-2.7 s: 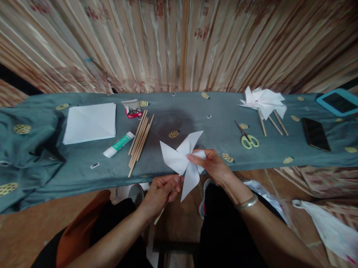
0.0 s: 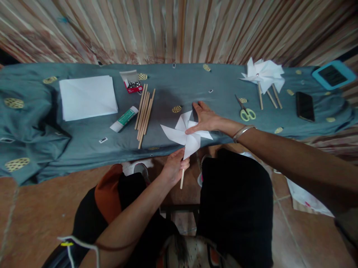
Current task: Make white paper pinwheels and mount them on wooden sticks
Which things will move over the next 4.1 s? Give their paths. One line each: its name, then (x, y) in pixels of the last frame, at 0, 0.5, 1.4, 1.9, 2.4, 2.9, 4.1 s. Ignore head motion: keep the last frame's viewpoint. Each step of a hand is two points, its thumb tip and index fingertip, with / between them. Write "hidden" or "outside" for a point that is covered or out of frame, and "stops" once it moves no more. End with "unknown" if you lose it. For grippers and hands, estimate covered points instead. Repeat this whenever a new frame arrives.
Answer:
white paper pinwheel on a wooden stick: (185, 134) (186, 133) (186, 133) (185, 133) (185, 126) (181, 100) (185, 67)
left hand: (190, 147)/(187, 154) (190, 148)/(187, 153) (191, 146)/(188, 153) (192, 148)/(189, 153) (192, 139)/(189, 148) (186, 117)/(184, 132) (187, 113)/(186, 110)
right hand: (186, 134)/(193, 103) (186, 134)/(192, 103) (186, 134)/(192, 103) (186, 134)/(192, 104) (185, 126)/(192, 99) (202, 92)/(205, 82) (182, 120)/(179, 123)

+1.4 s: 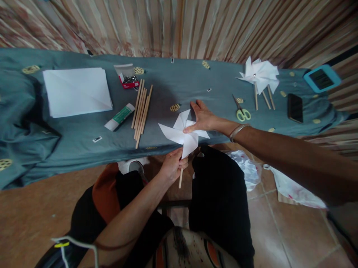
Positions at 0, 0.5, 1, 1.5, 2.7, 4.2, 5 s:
white paper pinwheel on a wooden stick: (183, 132) (183, 132) (184, 125) (181, 99) (186, 64) (202, 84) (195, 74)
left hand: (190, 146)/(186, 153) (190, 148)/(187, 153) (190, 139)/(187, 148) (186, 118)/(183, 132) (186, 114)/(185, 109) (185, 118)/(186, 115) (179, 116)/(179, 113)
right hand: (183, 133)/(190, 102) (183, 133)/(190, 102) (183, 125)/(190, 97) (202, 92)/(205, 81) (181, 120)/(177, 122) (232, 85)/(225, 88) (207, 101)/(202, 108)

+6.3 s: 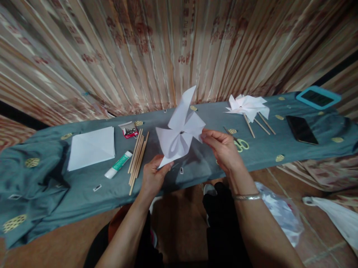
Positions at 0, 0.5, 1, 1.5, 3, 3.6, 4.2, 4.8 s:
white paper pinwheel on a wooden stick: (181, 132) (178, 131) (179, 131) (181, 132) (177, 131) (173, 134) (178, 136) (175, 131)
right hand: (201, 136)/(201, 136) (185, 154)/(186, 153) (196, 142)/(194, 141) (199, 135)/(196, 131) (189, 151)/(187, 152) (195, 140)/(193, 142) (200, 131)/(200, 127) (188, 144)/(190, 146)

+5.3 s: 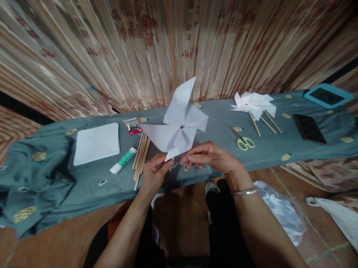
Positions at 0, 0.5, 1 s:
right hand: (186, 159)/(182, 163) (211, 127)/(212, 124) (195, 143)/(197, 145)

